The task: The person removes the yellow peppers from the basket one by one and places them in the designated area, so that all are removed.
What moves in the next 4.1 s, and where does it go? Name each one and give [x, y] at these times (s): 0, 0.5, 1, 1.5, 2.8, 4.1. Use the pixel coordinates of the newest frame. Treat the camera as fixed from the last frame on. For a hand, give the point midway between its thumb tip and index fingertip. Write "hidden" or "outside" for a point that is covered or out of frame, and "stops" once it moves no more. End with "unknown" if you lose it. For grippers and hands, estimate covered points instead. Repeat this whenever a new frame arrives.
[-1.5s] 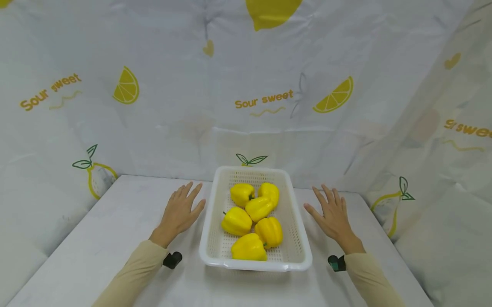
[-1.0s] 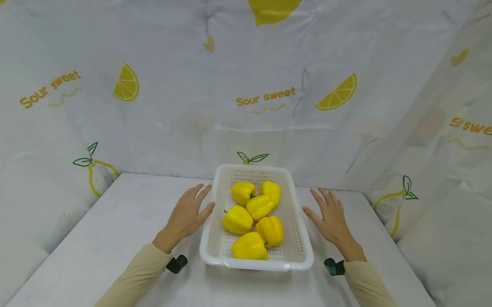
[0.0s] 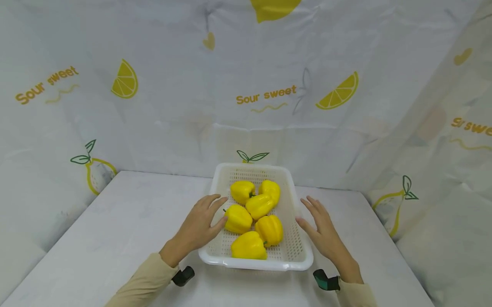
left hand: [233, 209] [242, 214] [250, 222] [258, 231] [261, 247] [259, 247]
right hand: [306, 210] [296, 218] [294, 221] stops

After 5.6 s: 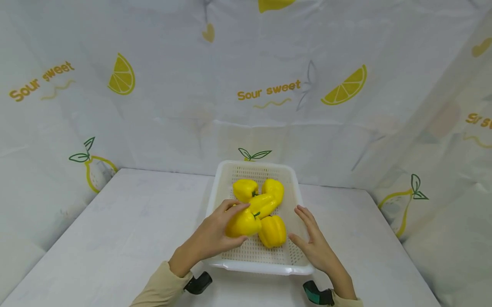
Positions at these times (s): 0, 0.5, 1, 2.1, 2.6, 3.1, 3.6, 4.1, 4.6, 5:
yellow bell pepper: [242, 223] [230, 212] [217, 201] [201, 188] [197, 186] [193, 183] [192, 182] stops
left hand: [254, 223] [240, 213] [225, 199] [206, 185] [201, 182] [198, 180] [198, 178] stops

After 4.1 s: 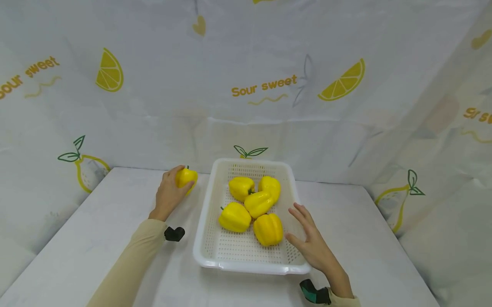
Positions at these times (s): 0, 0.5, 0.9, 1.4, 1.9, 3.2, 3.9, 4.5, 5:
left hand: [193, 175] [191, 173] [191, 174] [191, 177] [191, 178] [193, 174] [211, 178] [221, 183] [231, 189]

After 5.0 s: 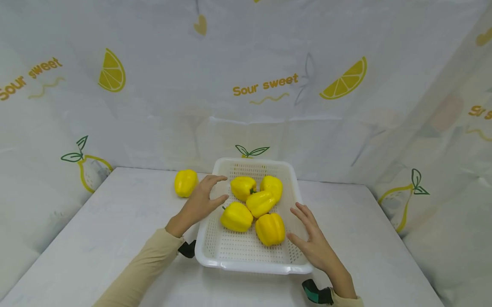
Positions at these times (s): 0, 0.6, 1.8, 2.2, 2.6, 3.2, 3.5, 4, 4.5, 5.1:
left hand: [232, 188] [242, 195] [246, 212] [245, 214] [245, 217] [244, 216] [244, 214] [245, 215] [249, 220] [246, 219]

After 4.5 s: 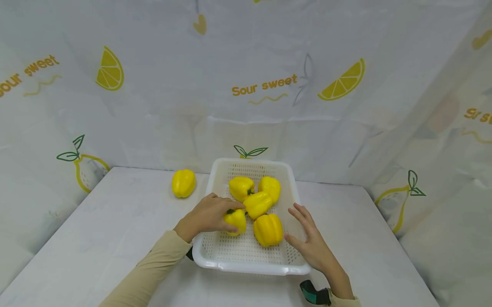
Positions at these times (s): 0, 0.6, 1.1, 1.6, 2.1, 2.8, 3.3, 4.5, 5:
yellow bell pepper: [234, 222] [234, 219] [234, 214] [234, 212] [234, 208] [233, 205] [228, 200] [200, 185] [190, 183]
left hand: [247, 221] [244, 219] [243, 214] [243, 212] [242, 207] [241, 203] [237, 198] [209, 185] [196, 184]

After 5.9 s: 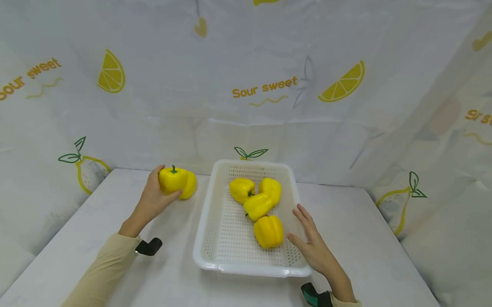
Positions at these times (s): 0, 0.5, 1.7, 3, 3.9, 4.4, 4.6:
yellow bell pepper: [173, 180] [165, 179] [158, 176] [160, 184] stops
left hand: [176, 179] [168, 178] [162, 174] [163, 180] [158, 180] [159, 177] [161, 175]

